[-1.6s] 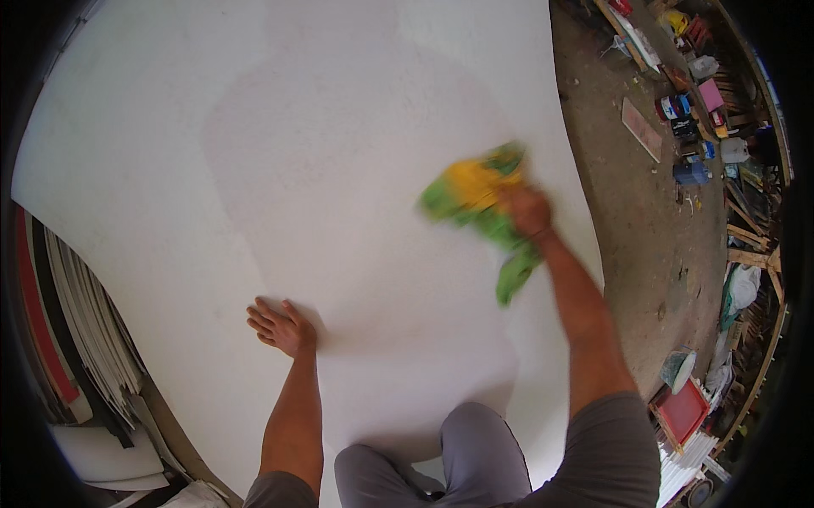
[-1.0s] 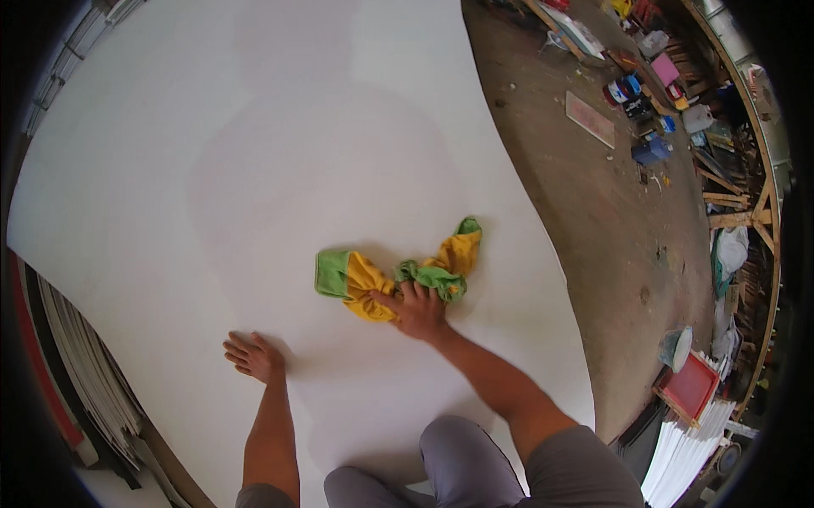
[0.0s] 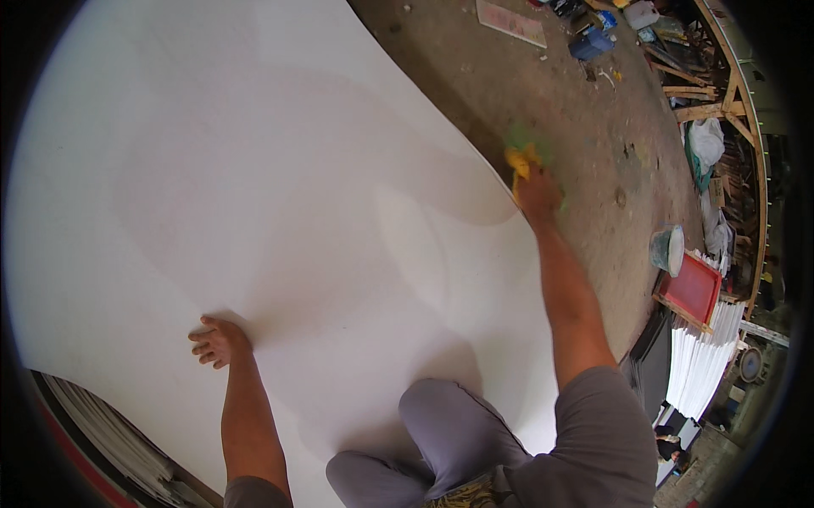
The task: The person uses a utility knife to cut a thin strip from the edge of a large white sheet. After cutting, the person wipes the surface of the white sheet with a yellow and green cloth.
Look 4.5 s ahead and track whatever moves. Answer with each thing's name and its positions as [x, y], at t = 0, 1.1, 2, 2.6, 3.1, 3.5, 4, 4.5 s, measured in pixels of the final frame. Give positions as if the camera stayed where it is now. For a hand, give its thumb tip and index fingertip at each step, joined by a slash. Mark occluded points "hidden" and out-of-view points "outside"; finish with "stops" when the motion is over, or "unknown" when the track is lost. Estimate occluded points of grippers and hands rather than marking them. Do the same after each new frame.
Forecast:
yellow and green cloth: [527, 161] [211, 158] [423, 59] [218, 337] [157, 61] [164, 189] [163, 217] outside
left hand: [201, 319]/[190, 339] [224, 350]/[213, 364] [230, 350]/[217, 366] [239, 387]/[240, 407] [240, 393]/[247, 408] [244, 394]/[247, 409] [243, 379]/[245, 397] [190, 317]/[188, 338]
right hand: [511, 183]/[517, 167] [233, 154]/[237, 148] [397, 60]/[409, 47] [238, 368]/[231, 366] [150, 114]/[159, 81] [173, 187]/[181, 174] [170, 242]/[171, 232] outside

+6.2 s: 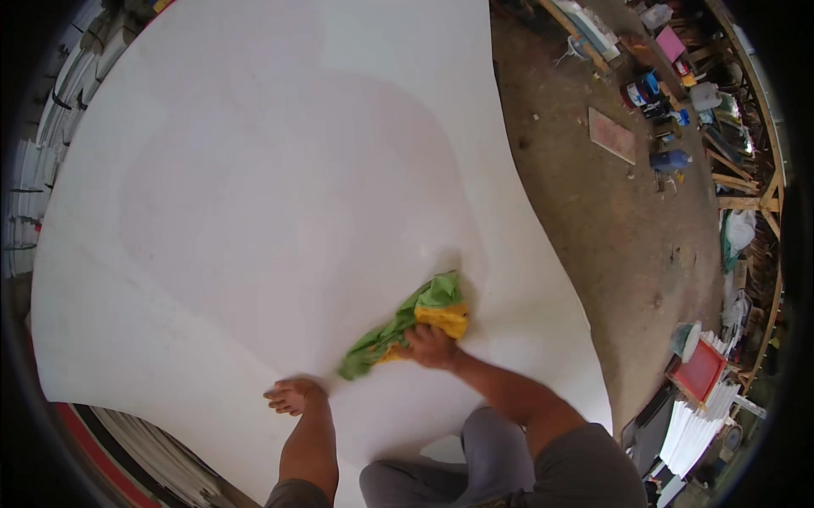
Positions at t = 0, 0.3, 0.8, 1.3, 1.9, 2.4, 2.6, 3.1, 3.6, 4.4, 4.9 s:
yellow and green cloth: [413, 323] [588, 226] [278, 217] outside [154, 260] [184, 128] [81, 294] [160, 415] [177, 318] [164, 340] [161, 432]
left hand: [272, 383]/[264, 395] [280, 376]/[271, 390] [286, 378]/[276, 392] [290, 377]/[280, 391] [294, 372]/[283, 388] [270, 438]/[263, 445] [275, 438]/[264, 444] [278, 438]/[267, 444] [275, 443]/[265, 451] [272, 452]/[259, 451] [273, 453]/[260, 452]
right hand: [417, 330]/[431, 324] [583, 201]/[595, 198] [268, 262]/[261, 259] outside [136, 288]/[130, 264] [138, 141]/[157, 104] [68, 303]/[59, 289] [145, 385]/[134, 386] [160, 332]/[157, 314] [151, 337]/[151, 321] [156, 432]/[158, 430]

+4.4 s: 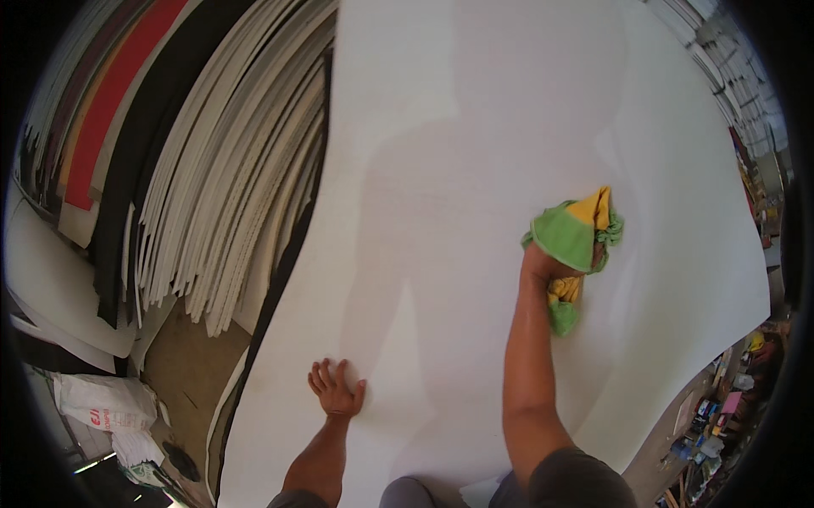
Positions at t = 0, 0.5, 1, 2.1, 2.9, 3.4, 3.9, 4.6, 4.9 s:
yellow and green cloth: [575, 244] [303, 214] [574, 297] [518, 339] [403, 406] [220, 356] [317, 351] [308, 266] [310, 310]
left hand: [362, 381]/[343, 363] [363, 382]/[345, 364] [362, 380]/[342, 360] [350, 404]/[331, 385] [298, 428]/[281, 429] [308, 426]/[287, 428] [306, 427]/[284, 429] [305, 423]/[282, 427] [295, 420]/[276, 425]
right hand: [562, 217]/[590, 221] [297, 205]/[302, 206] [565, 287]/[590, 281] [503, 335]/[522, 324] [395, 432]/[386, 425] [236, 367]/[223, 367] [317, 367]/[310, 367] [296, 286]/[294, 264] [335, 321]/[351, 286]

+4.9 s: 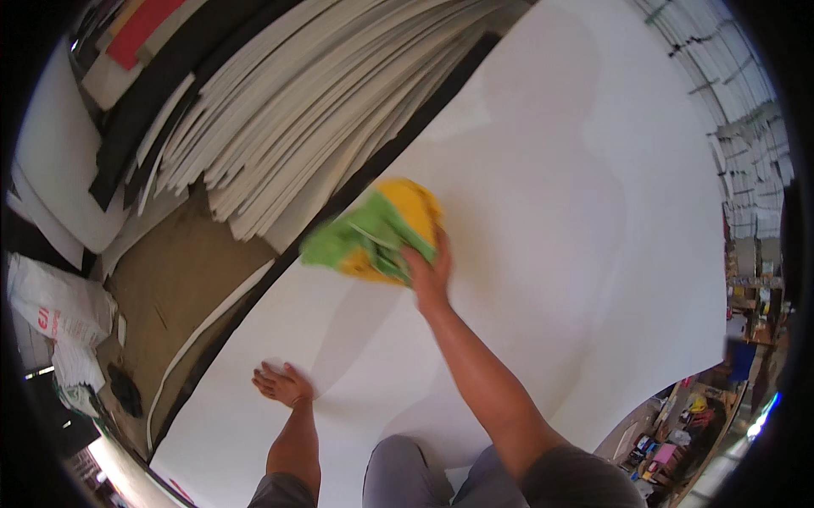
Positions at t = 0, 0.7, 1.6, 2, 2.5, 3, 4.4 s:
yellow and green cloth: [378, 234] [532, 134] [527, 69] [354, 173] [572, 239] [463, 216] [453, 283]
left hand: [286, 361]/[260, 363] [367, 270]/[336, 264] [364, 271]/[333, 265] [361, 268]/[329, 262] [363, 267]/[330, 262] [356, 260]/[324, 254] [312, 361]/[285, 341]
right hand: [406, 248]/[426, 221] [491, 116]/[509, 103] [541, 74]/[548, 46] [362, 184]/[365, 158] [570, 225]/[586, 240] [464, 244]/[478, 219] [425, 273]/[431, 263]

